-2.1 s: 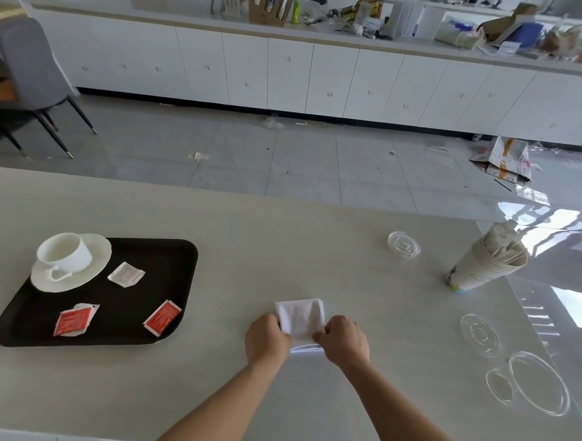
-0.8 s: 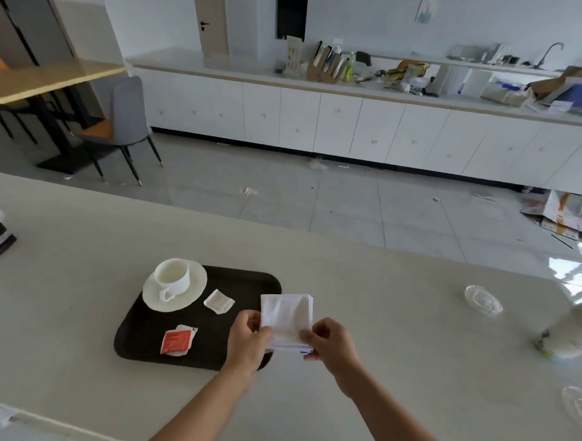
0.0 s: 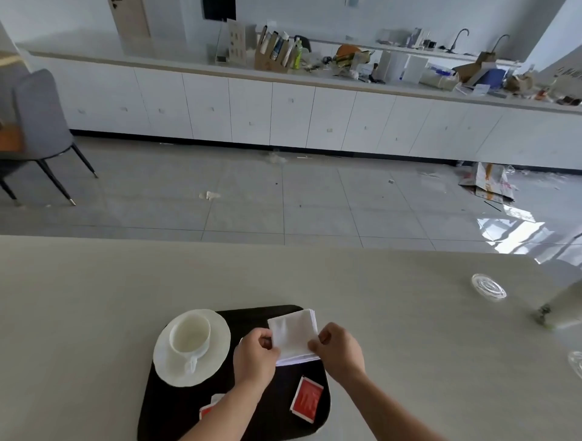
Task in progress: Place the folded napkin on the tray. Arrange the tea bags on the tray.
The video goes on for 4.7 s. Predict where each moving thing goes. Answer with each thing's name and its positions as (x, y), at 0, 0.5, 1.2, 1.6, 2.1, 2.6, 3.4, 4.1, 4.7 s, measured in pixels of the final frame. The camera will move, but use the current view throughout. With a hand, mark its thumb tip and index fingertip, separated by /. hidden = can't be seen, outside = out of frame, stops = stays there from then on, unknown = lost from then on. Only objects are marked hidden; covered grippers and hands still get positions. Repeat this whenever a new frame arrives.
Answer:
folded white napkin: (294, 336) (282, 339) stops
red tea bag packet: (206, 412) (206, 412) (206, 412) (206, 412) (206, 412) (222, 417) (200, 415) (247, 408) (284, 403)
white and brown tea bag packet: (243, 350) (243, 350) (243, 350) (243, 350) (243, 350) (243, 350) (240, 376) (285, 377) (234, 402)
left hand: (276, 350)/(275, 337) (265, 350)/(263, 333) (280, 370)/(276, 352) (277, 371)/(276, 366) (267, 386)/(273, 367) outside/(208, 415) (196, 433)/(184, 430) (262, 400)/(262, 384) (287, 423)/(284, 408)
right hand: (313, 343)/(322, 345) (303, 340)/(309, 342) (304, 340)/(306, 328) (300, 350)/(303, 341) (301, 353)/(303, 335) (256, 387)/(247, 368) (257, 408)/(242, 383) (295, 384)/(293, 386) (311, 404)/(308, 378)

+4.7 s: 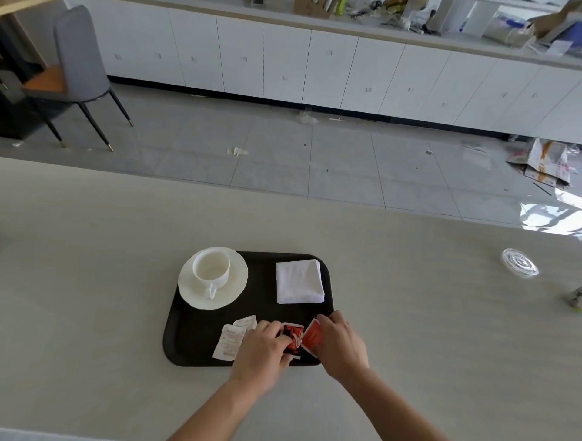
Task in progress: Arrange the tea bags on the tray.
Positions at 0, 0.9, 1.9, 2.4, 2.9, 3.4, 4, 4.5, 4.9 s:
red tea bag packet: (312, 336) (307, 338) (295, 335) (281, 328) stops
white and brown tea bag packet: (246, 325) (246, 325) (246, 325) (248, 332) (248, 340) (253, 353) stops
white and brown tea bag packet: (228, 343) (228, 343) (228, 343) (235, 337) (221, 330) (253, 327) (251, 336) (255, 340) (259, 344)
left hand: (293, 352)/(292, 341) (280, 333)/(286, 316) (280, 337)/(281, 318) (239, 347)/(230, 322) (222, 331)/(216, 334) (248, 321)/(243, 319) (245, 325)/(252, 319) (246, 330)/(237, 319) (261, 328)/(261, 314)
right hand: (318, 342)/(317, 320) (305, 334)/(315, 330) (295, 324)/(301, 313) (254, 335)/(243, 305) (248, 353)/(249, 343) (250, 333)/(250, 317) (248, 345)/(251, 336) (296, 329)/(291, 330) (260, 322)/(256, 312)

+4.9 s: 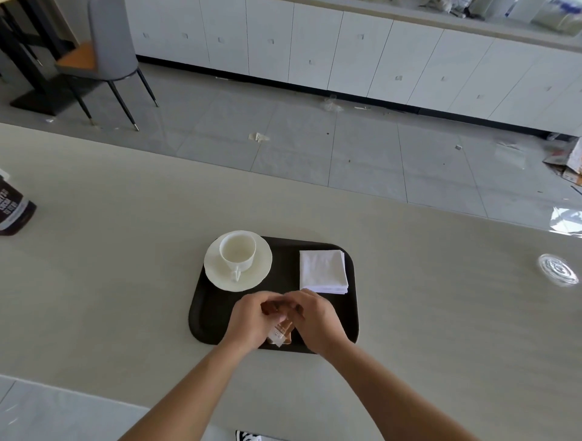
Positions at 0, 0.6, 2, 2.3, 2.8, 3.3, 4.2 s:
red tea bag packet: (315, 316) (315, 316) (322, 323) stops
white and brown tea bag packet: (281, 329) (284, 321) (284, 325) (289, 326) stops
left hand: (284, 314)/(285, 300) (260, 319)/(259, 302) (277, 313)/(273, 309) (281, 316)/(279, 311) (284, 315)/(277, 301) (296, 321)/(291, 305) (284, 314)/(279, 296)
right hand: (285, 308)/(280, 298) (300, 324)/(297, 328) (326, 319)/(332, 312) (323, 323)/(326, 312) (319, 323)/(322, 302) (317, 319)/(310, 309) (318, 316)/(321, 302)

